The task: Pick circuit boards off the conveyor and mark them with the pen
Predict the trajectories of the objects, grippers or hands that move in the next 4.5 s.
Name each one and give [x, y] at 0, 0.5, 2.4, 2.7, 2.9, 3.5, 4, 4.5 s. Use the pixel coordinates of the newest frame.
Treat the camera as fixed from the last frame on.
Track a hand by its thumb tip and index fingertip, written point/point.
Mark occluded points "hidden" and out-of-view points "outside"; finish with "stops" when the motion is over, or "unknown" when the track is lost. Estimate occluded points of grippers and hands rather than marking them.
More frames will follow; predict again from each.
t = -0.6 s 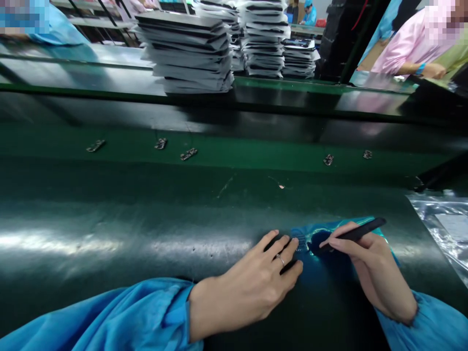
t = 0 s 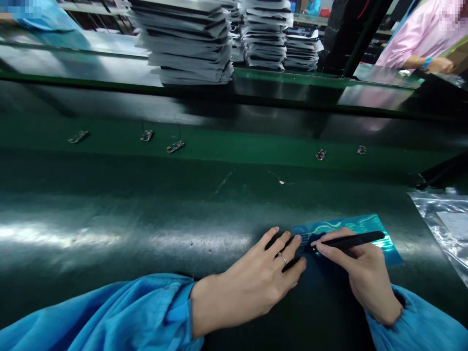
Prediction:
black pen-like tweezers: [350, 241] [348, 242] [359, 235] [358, 235] [358, 235] [357, 235] [358, 239] [375, 263]
shiny blue film sheet: [344, 248] [342, 249] [347, 237] [347, 237] [347, 237] [347, 237] [348, 251] [344, 246]
small circuit board with thin wire: [361, 149] [361, 149] hidden hidden [325, 155] [316, 151] [320, 202] outside
left hand: [296, 280]/[307, 259] [295, 279]/[306, 259] [328, 163]/[331, 155] [316, 158]/[314, 154] [310, 155]/[305, 153] [299, 157]/[296, 154] [294, 262]/[316, 261] outside/[312, 338]
right hand: [318, 242]/[317, 243] [317, 243]/[317, 245] [338, 241]/[337, 241] unknown

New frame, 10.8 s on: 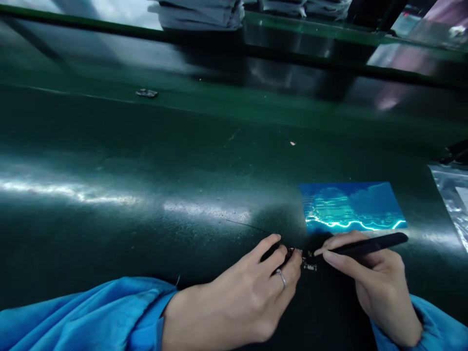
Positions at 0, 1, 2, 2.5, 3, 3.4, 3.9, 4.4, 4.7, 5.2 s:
black pen-like tweezers: [361, 248] hidden hidden hidden [395, 243] [415, 245] [430, 248] [405, 230] [386, 214] [388, 218]
shiny blue film sheet: [351, 208] [351, 208] [351, 208] [351, 208] [351, 208] [351, 208] [351, 208] [366, 224] [358, 215] [363, 219]
small circuit board with thin wire: [305, 260] hidden [329, 63] stops
left hand: [288, 289]/[304, 271] [285, 175]/[286, 178] [273, 124]/[277, 124] unknown

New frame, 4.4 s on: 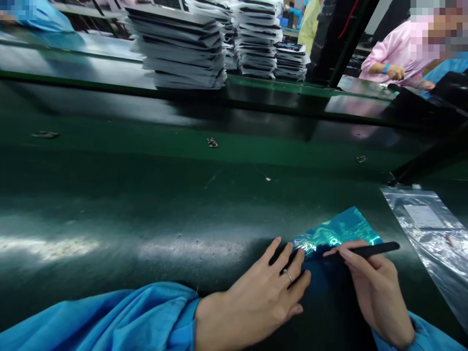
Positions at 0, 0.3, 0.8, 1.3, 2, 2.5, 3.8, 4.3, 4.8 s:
black pen-like tweezers: [362, 252] [347, 239] [349, 242] [349, 245] [347, 246] [347, 240] hidden hidden [363, 235]
shiny blue film sheet: [336, 249] [331, 240] [335, 242] [333, 242] [333, 242] [334, 241] [328, 244] stops
left hand: [306, 309]/[311, 273] [304, 301]/[307, 264] [304, 304]/[307, 263] [304, 303]/[309, 263] [303, 303]/[309, 263] [304, 301]/[309, 263] [317, 163]/[310, 157] [313, 159]/[308, 150] [310, 172]/[303, 173]
right hand: [340, 247]/[336, 251] [324, 240]/[324, 241] [326, 242]/[325, 246] [323, 245]/[322, 245] [319, 247]/[317, 246] [324, 240]/[323, 244] unknown

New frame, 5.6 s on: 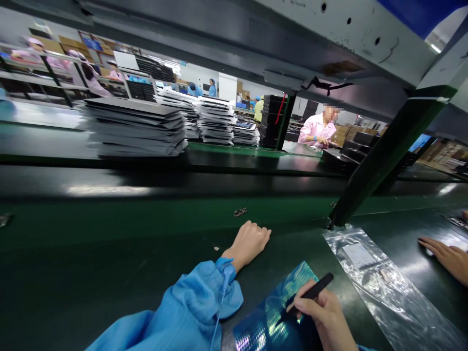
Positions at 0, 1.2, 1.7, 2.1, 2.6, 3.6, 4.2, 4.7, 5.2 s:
left hand: [268, 233]/[259, 240] [269, 228]/[260, 237] [270, 229]/[260, 237] [272, 237]/[262, 242] [271, 256]/[259, 264] [272, 259]/[260, 268] [273, 261]/[264, 266] [275, 265]/[267, 269] [276, 266]/[267, 271]

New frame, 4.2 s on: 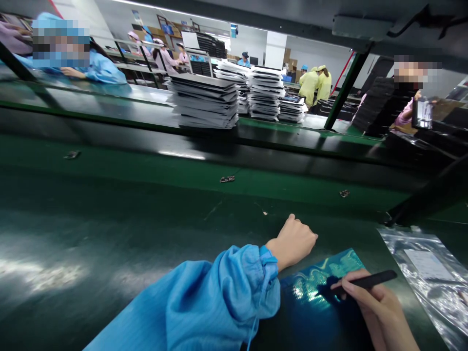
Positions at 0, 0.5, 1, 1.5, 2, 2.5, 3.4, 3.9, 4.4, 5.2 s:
left hand: [314, 239]/[304, 241] [316, 243]/[307, 245] [317, 244]/[307, 246] [318, 244]/[306, 245] [318, 243]/[306, 244] [318, 243]/[306, 244] [319, 243]/[305, 244] [319, 243]/[306, 244] [318, 243]/[306, 244] [311, 231]/[302, 232]

